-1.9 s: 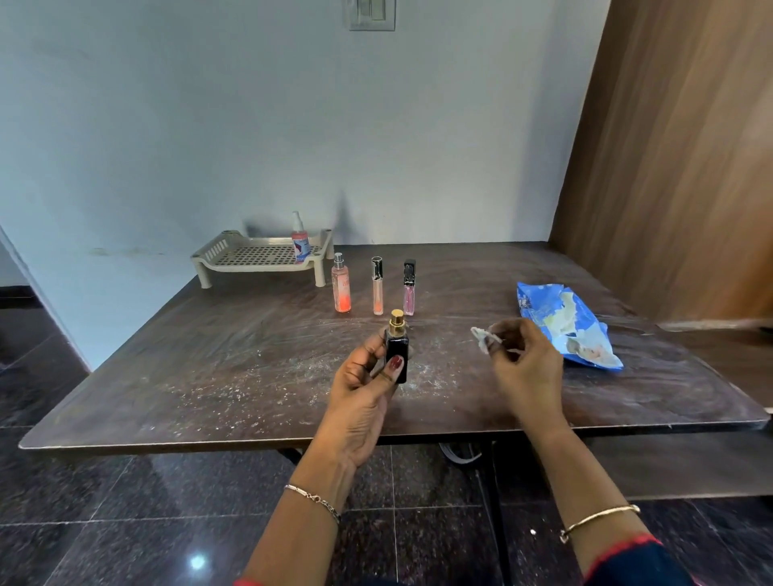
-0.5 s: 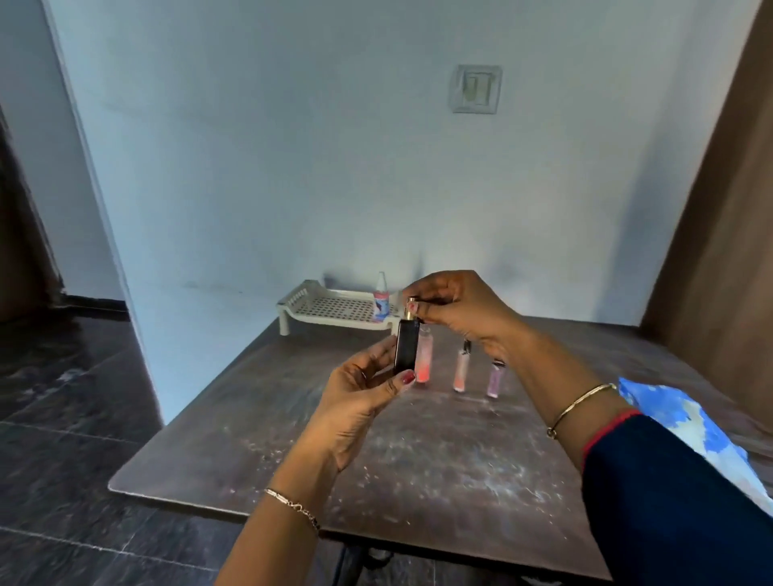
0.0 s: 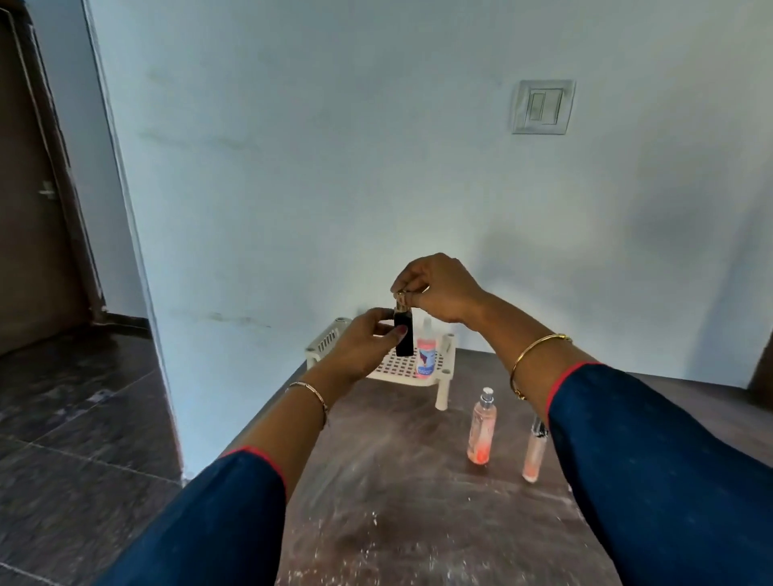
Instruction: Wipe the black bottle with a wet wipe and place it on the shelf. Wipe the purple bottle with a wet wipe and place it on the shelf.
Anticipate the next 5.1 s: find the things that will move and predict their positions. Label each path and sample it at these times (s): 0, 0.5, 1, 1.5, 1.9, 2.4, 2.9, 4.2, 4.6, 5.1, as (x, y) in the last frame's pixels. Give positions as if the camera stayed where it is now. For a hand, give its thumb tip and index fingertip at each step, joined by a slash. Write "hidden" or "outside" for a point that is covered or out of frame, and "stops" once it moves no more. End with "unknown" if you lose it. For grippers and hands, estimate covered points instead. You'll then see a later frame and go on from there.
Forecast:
black bottle with gold top: (403, 330) (403, 349) (401, 355) (406, 357) stops
purple bottle with black cap: (586, 463) (586, 463) (586, 463) (586, 463) (586, 463) (586, 463) (597, 462) outside stops
left hand: (405, 325)/(401, 312) (403, 348)/(401, 339) (403, 361)/(395, 339) (467, 354)/(449, 324) (549, 387)/(549, 383) (614, 423)/(579, 409) (615, 419)/(604, 422) outside outside (764, 564)/outside
right hand: (405, 298)/(392, 294) (412, 314)/(399, 317) (426, 313)/(405, 305) (495, 332)/(475, 330) (626, 412)/(616, 400) (629, 432)/(629, 430) (656, 457)/(657, 454) outside outside outside

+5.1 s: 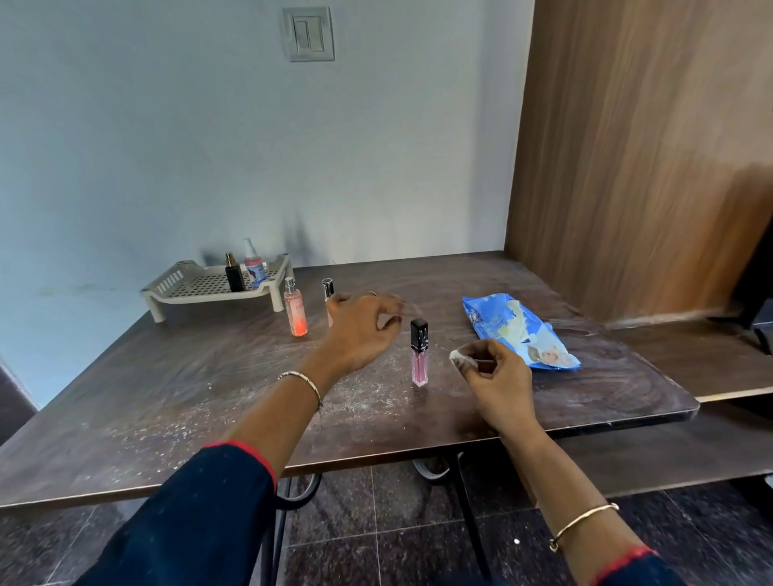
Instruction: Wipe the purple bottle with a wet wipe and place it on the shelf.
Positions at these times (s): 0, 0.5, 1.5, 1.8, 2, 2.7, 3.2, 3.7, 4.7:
crumpled white wet wipe: (460, 360) (430, 334) (431, 335) (425, 359) (425, 342) (429, 333) (429, 339) (425, 379) (433, 342)
left hand: (401, 316)/(421, 309) (395, 321)/(426, 316) (403, 314)/(425, 320) (410, 320)/(420, 321) (410, 324)/(423, 320) (414, 323)/(421, 321) (410, 316)/(418, 315) (420, 320)/(419, 313) (421, 314)/(415, 315)
right hand: (453, 357)/(460, 354) (436, 339)/(429, 327) (432, 337)/(431, 338) (430, 361)/(430, 359) (426, 345)/(427, 340) (433, 335)/(430, 331) (432, 341)/(429, 337) (433, 374)/(427, 374) (439, 345)/(433, 339)

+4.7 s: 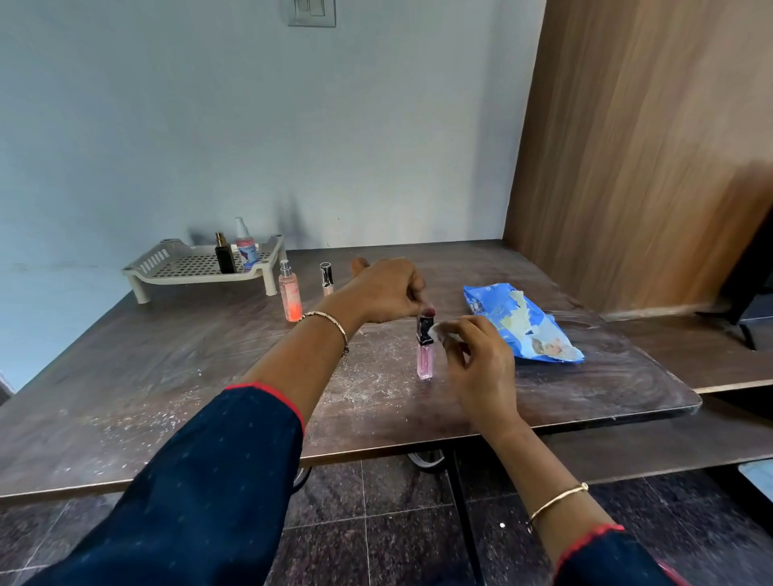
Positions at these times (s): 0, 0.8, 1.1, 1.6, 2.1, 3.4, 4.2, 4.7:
crumpled white wet wipe: (437, 332) (424, 342) (427, 321) (425, 341) (423, 365) (441, 324) (424, 321) (425, 341)
left hand: (427, 303)/(420, 304) (429, 317)/(428, 312) (428, 315)/(427, 311) (432, 311)/(426, 311) (428, 311)/(425, 309) (441, 313)/(421, 313) (429, 315)/(405, 314) (421, 318)/(407, 315)
right hand: (446, 336)/(439, 329) (439, 353)/(426, 340) (440, 329)/(431, 317) (436, 350)/(431, 342) (435, 366)/(434, 365) (451, 327)/(452, 326) (442, 331)/(429, 317) (434, 344)/(432, 340)

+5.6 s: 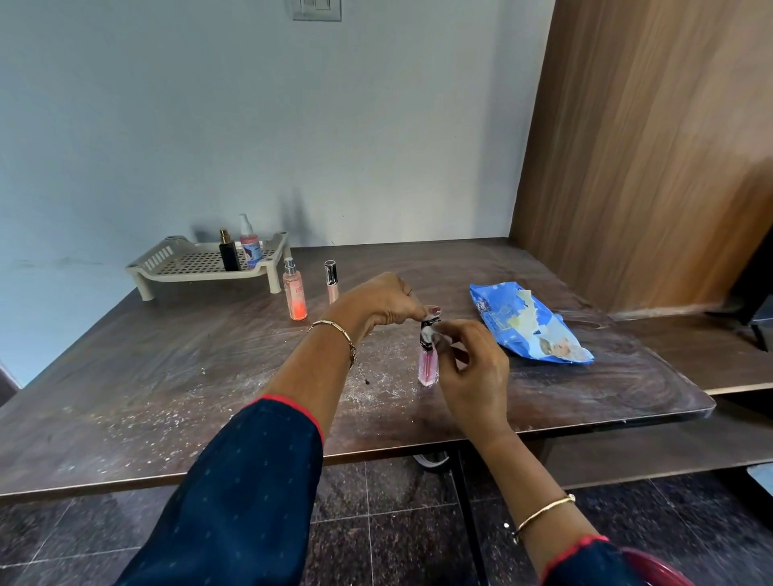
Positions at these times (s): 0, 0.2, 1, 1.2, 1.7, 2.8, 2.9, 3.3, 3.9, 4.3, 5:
crumpled white wet wipe: (430, 333) (437, 324) (431, 373) (434, 363) (433, 375) (456, 344) (456, 339) (422, 321) (424, 329) (422, 350) (421, 331)
right hand: (438, 340)/(437, 326) (444, 331)/(444, 318) (445, 378)/(437, 371) (446, 369)/(439, 360) (444, 378)/(442, 381) (464, 353)/(464, 343) (466, 350)/(462, 334) (440, 331)/(425, 319) (437, 336)/(427, 325) (437, 358)/(425, 347) (433, 337)/(424, 326)

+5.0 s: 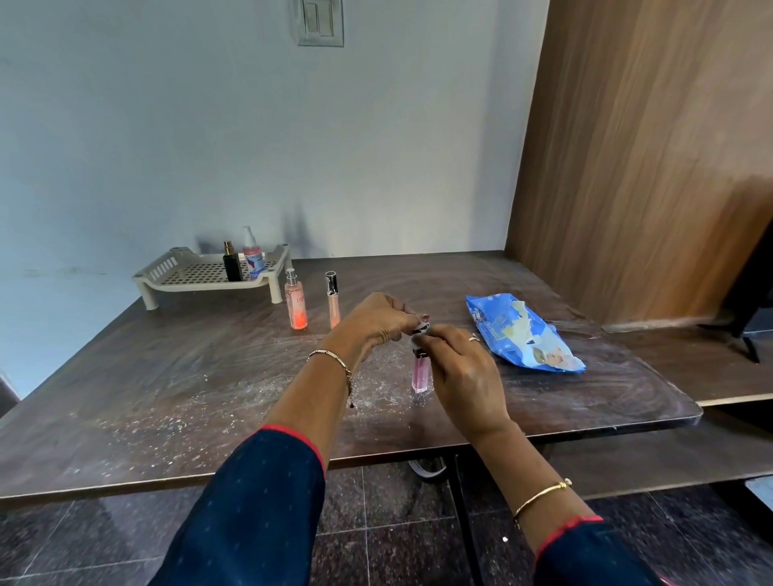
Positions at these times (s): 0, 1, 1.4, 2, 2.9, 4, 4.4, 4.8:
purple bottle with black cap: (422, 360) (420, 359) (421, 358) (421, 359) (455, 364) (404, 353) (395, 352) (392, 347)
crumpled white wet wipe: (418, 340) (413, 391) (435, 380) (472, 366) (498, 356) (428, 305) (423, 319) (405, 313)
left hand: (422, 323)/(419, 329) (423, 323)/(415, 327) (429, 312)/(432, 317) (404, 385)/(423, 350) (424, 360)/(437, 352) (395, 374)/(406, 349) (386, 368)/(394, 344) (384, 360)/(390, 337)
right hand: (430, 345)/(420, 335) (432, 396)/(422, 398) (448, 385)/(441, 383) (474, 366)/(474, 354) (494, 357)/(506, 350) (440, 313)/(431, 305) (438, 338)/(422, 322) (428, 323)/(410, 310)

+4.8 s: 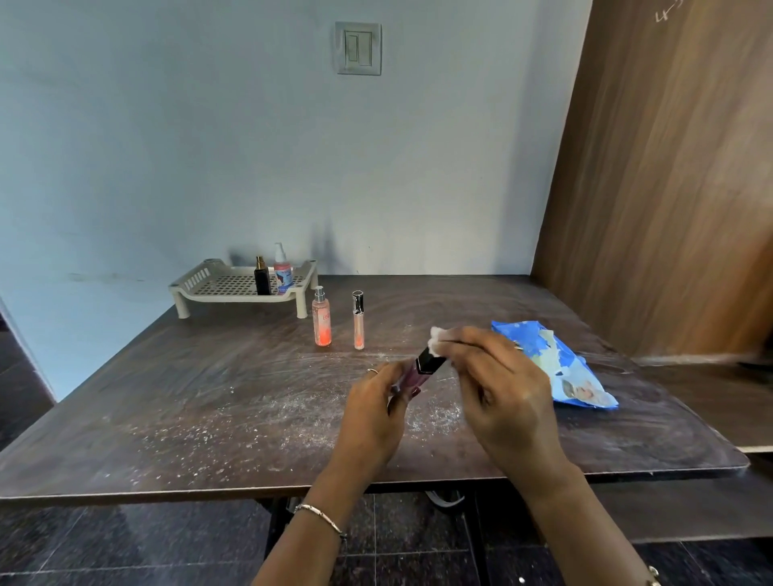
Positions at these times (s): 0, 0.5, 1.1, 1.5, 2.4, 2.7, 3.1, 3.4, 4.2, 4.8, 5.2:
purple bottle with black cap: (419, 372) (426, 366) (440, 371) (445, 374) (443, 371) (443, 356) (435, 371) (435, 362) (438, 360) (428, 365) (430, 362)
crumpled white wet wipe: (437, 341) (485, 361) (457, 360) (477, 348) (478, 346) (454, 375) (452, 366) (431, 396) (452, 345) (429, 343) (445, 346)
left hand: (410, 385)/(418, 362) (422, 389)/(419, 365) (434, 400)/(427, 378) (435, 402)/(426, 376) (438, 403)/(422, 357) (427, 379)/(420, 380) (435, 393)/(411, 370) (436, 386)/(416, 365) (424, 384)/(429, 376) (413, 387)/(425, 386) (411, 384)/(426, 379)
right hand: (460, 352)/(442, 339) (496, 373)/(485, 360) (463, 371)/(455, 349) (481, 354)/(483, 351) (480, 353)/(484, 354) (455, 382)/(458, 380) (450, 375)/(458, 364) (431, 411)/(438, 397) (457, 352)/(451, 335) (434, 345)/(428, 338) (447, 351)/(445, 344)

